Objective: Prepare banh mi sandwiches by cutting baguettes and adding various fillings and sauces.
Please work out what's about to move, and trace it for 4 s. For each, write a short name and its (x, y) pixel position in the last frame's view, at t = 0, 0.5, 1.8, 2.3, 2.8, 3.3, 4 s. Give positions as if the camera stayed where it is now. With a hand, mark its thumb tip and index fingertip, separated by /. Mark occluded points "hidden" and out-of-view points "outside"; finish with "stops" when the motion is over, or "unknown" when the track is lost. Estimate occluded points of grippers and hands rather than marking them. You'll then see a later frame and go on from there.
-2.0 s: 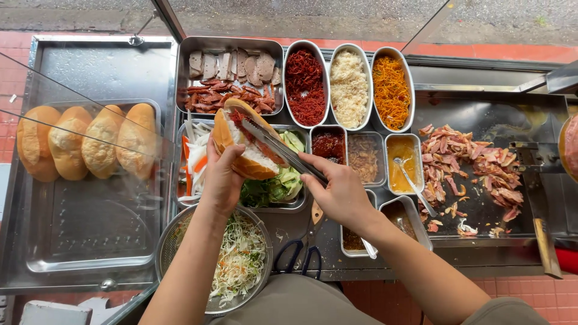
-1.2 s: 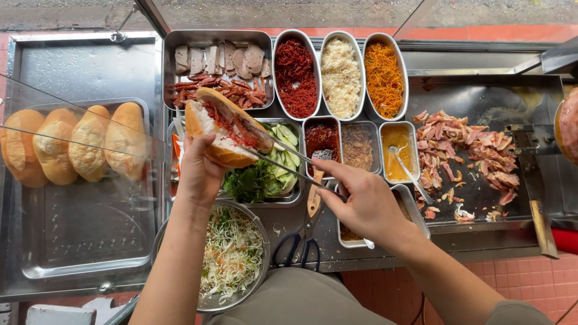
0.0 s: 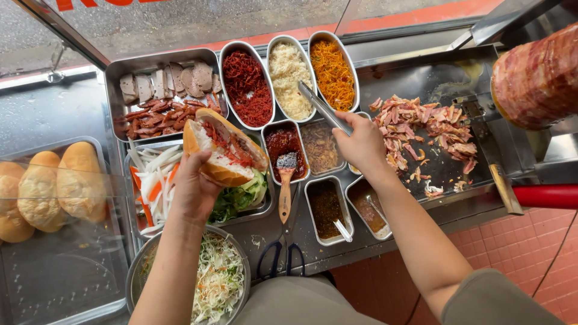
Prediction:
split baguette sandwich: (225, 148) (239, 142) (266, 165) (292, 167) (331, 164) (337, 171) (345, 187)
metal tongs: (326, 109) (276, 151) (365, 96) (368, 99) (379, 175) (379, 175) (424, 186)
left hand: (207, 154)/(202, 139) (229, 151)/(210, 128) (249, 173)/(239, 153) (279, 175)/(265, 154) (326, 171)/(304, 148) (339, 182)/(305, 156) (341, 200)/(316, 174)
right hand: (335, 133)/(339, 114) (297, 177)/(293, 153) (380, 121)/(385, 102) (385, 120)/(386, 103) (428, 203)/(416, 180) (428, 214)/(421, 188) (457, 225)/(451, 192)

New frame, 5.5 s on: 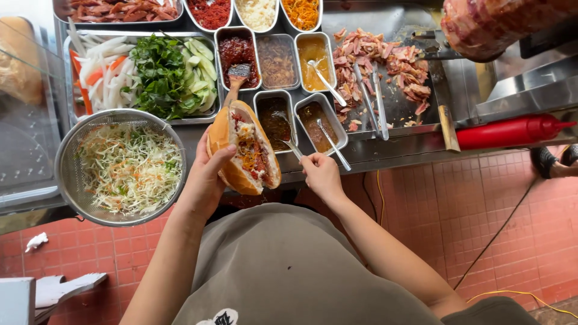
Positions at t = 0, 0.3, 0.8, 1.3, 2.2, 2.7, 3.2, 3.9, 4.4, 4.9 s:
split baguette sandwich: (244, 148) (251, 151) (252, 129) (265, 126) (212, 116) (166, 143) (130, 122) (116, 88) (137, 89) (126, 90)
metal tongs: (371, 101) (371, 101) (371, 101) (371, 101) (371, 101) (371, 83) (252, 95) (216, 78) (208, 76) (232, 67)
metal sauce spoon: (294, 149) (298, 142) (295, 149) (282, 111) (286, 130) stops
left hand: (232, 147)/(221, 122) (241, 146)/(226, 124) (243, 124)/(229, 110) (259, 127)/(233, 106) (195, 118)/(184, 98) (141, 146)/(138, 131) (102, 122)/(93, 109) (92, 78)/(97, 68) (119, 88)/(109, 71) (104, 88)/(94, 77)
right hand: (302, 158)/(302, 167) (318, 163)/(316, 173) (328, 166)/(332, 177) (309, 131)/(319, 139) (325, 122)/(329, 132) (375, 107)/(386, 92) (263, 115)/(266, 94) (209, 98)/(215, 82) (212, 96)/(216, 75) (233, 72)/(236, 64)

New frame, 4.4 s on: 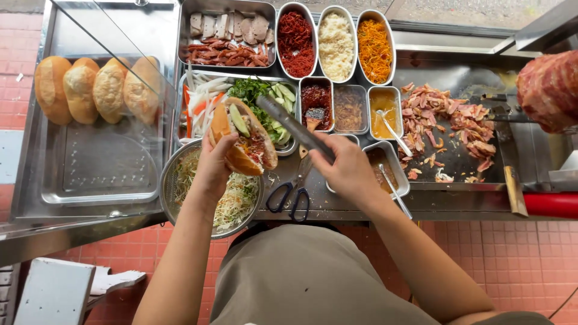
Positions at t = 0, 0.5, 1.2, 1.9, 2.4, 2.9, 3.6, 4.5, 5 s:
split baguette sandwich: (242, 136) (233, 135) (222, 128) (194, 152) (192, 154) (192, 151) (182, 125) (183, 147) (185, 143)
metal tongs: (295, 128) (308, 117) (280, 136) (239, 114) (233, 110) (221, 109) (232, 108) (229, 110) (226, 96)
left hand: (234, 136)/(221, 119) (222, 135)/(209, 122) (208, 128)/(200, 115) (178, 153)/(169, 141) (176, 154)/(167, 144) (177, 151)/(168, 141) (167, 134)/(154, 113) (164, 159)/(168, 140) (164, 154)/(168, 137)
right hand: (312, 153)/(314, 135) (319, 129)/(320, 121) (301, 153)/(296, 135) (252, 124)/(254, 117) (243, 119)/(244, 113) (236, 120)/(236, 109) (259, 114)/(250, 98) (244, 119)/(244, 114) (244, 109)/(240, 97)

